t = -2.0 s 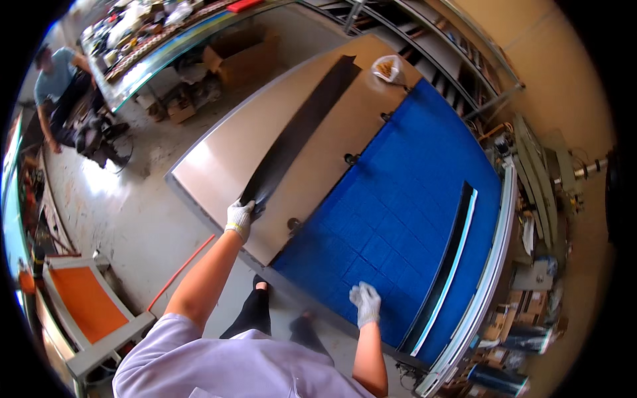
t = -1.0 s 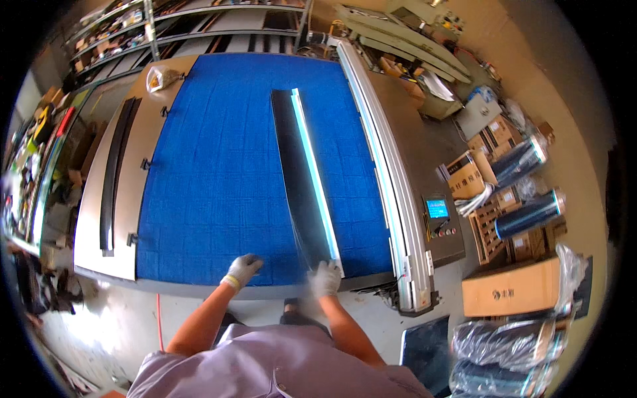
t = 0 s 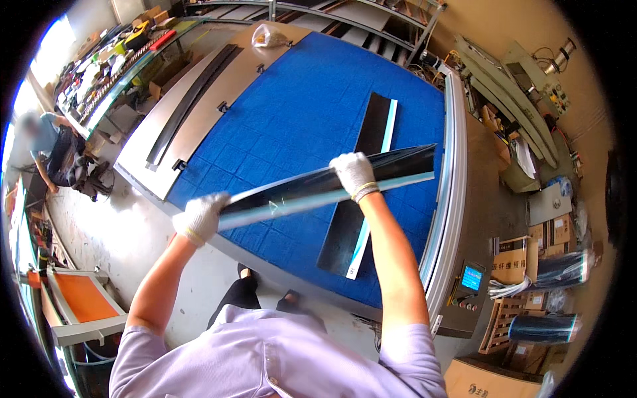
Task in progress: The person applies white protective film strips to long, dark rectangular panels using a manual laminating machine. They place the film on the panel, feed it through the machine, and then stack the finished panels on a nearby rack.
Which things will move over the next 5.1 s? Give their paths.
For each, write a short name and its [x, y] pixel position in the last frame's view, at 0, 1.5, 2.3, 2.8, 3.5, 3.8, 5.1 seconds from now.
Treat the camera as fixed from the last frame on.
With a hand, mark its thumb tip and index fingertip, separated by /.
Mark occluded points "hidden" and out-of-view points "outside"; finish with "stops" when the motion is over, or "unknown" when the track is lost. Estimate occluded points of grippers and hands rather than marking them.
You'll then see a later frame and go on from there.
long black sheet with white backing: [323, 187] [281, 205] [265, 200] [279, 198] [283, 206] [280, 213] [288, 222]
left hand: [217, 206]/[226, 197] [262, 222]/[266, 219] [216, 208]/[222, 194] [220, 196]/[218, 197] [176, 198]/[178, 197] [176, 200]/[178, 196] [180, 222]/[181, 220]
right hand: [338, 167]/[337, 169] [319, 233]/[324, 231] [294, 223]/[298, 222] [316, 220]/[325, 218] [385, 241]/[386, 236] [370, 248]/[370, 246] [389, 246]/[390, 241]

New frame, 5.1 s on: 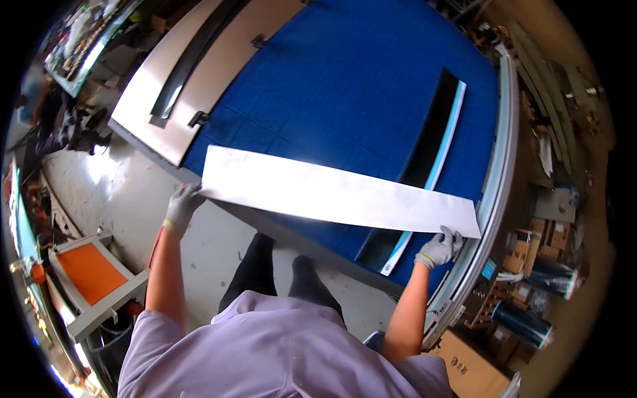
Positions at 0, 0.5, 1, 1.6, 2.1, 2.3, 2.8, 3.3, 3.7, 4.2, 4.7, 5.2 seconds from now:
long black sheet with white backing: [343, 197] [398, 158] [421, 161] [449, 187] [456, 182] stops
long black sheet with white backing: [426, 164] [426, 164] [426, 164] [426, 164] [431, 177] [431, 178] [384, 175] [337, 190] [344, 196] [347, 194] [347, 186] [326, 194]
left hand: [201, 193]/[202, 189] [223, 201]/[226, 192] [360, 239]/[358, 235] [393, 255]/[391, 244] [362, 232]/[352, 224] [369, 233]/[363, 226] [245, 205]/[255, 193] [289, 206]/[300, 190] [306, 205]/[312, 191] [331, 212]/[347, 201] [349, 200]/[347, 202] [234, 178]/[241, 169]
right hand: [440, 233]/[442, 228] [497, 172]/[509, 161] [378, 243]/[372, 243] [414, 268]/[413, 266] [385, 263]/[394, 257] [376, 260]/[386, 250] [390, 157]/[389, 161] [323, 205]/[322, 199] [379, 234]/[377, 227] [416, 243]/[416, 240] [407, 221]/[411, 217] [420, 241]/[421, 235]

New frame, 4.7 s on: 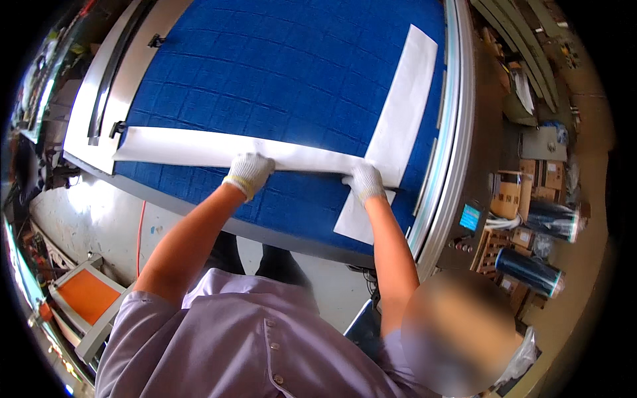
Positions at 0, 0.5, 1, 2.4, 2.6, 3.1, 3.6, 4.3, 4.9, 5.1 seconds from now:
long black sheet with white backing: [254, 152] [225, 165] [203, 157] [229, 136] [228, 141] [226, 148] [220, 164] [276, 73] [288, 96] [293, 91]
left hand: [264, 167]/[264, 169] [155, 171]/[160, 161] [209, 184]/[212, 177] [164, 140]/[163, 138] [150, 142]/[150, 142] [139, 149]/[141, 146] [131, 158]/[132, 159] [148, 207]/[149, 187] [260, 214]/[264, 220] [283, 230]/[281, 235]
right hand: [346, 179]/[352, 174] [371, 201]/[373, 193] [257, 188]/[257, 186] [336, 174]/[340, 166] [352, 186]/[358, 178] [358, 190]/[360, 181] [358, 194]/[362, 192] [434, 34]/[429, 6] [317, 265]/[319, 255] [333, 279]/[337, 271]

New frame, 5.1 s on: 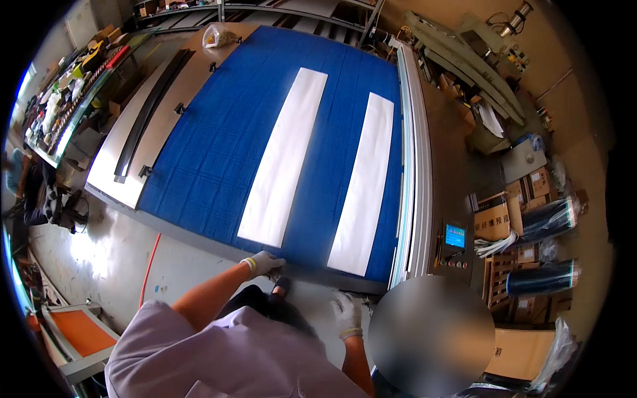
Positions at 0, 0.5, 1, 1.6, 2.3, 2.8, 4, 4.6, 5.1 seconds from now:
long black sheet with white backing: [367, 181] [367, 181] [377, 188] [386, 190] [396, 190] [398, 198] hidden hidden hidden
left hand: [285, 262]/[283, 268] [271, 302]/[266, 300] [334, 262]/[316, 255] [344, 260]/[341, 246] [368, 261]/[366, 248] [369, 260]/[364, 258] [353, 241]/[347, 244] [356, 266]/[343, 262] [357, 264]/[343, 261]
right hand: [333, 302]/[336, 294] [337, 339]/[339, 331] [429, 334]/[431, 326] [439, 283]/[440, 281] [441, 270]/[441, 271] [441, 272]/[441, 273] [407, 282]/[410, 273] [418, 287]/[423, 277] [413, 285]/[419, 273]

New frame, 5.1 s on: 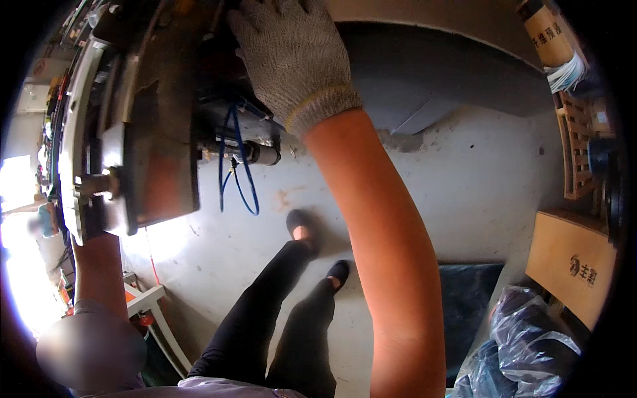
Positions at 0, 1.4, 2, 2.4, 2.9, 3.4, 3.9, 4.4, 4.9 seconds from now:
left hand: [97, 87]/[122, 93] [173, 81]/[178, 37] [175, 84]/[178, 40] [138, 86]/[131, 63] [137, 95]/[131, 73] [138, 87]/[131, 70] stops
right hand: [248, 49]/[250, 12] [268, 83]/[265, 63] [276, 84]/[269, 60] [383, 7]/outside [373, 13]/outside [377, 13]/outside [369, 3]/outside outside outside

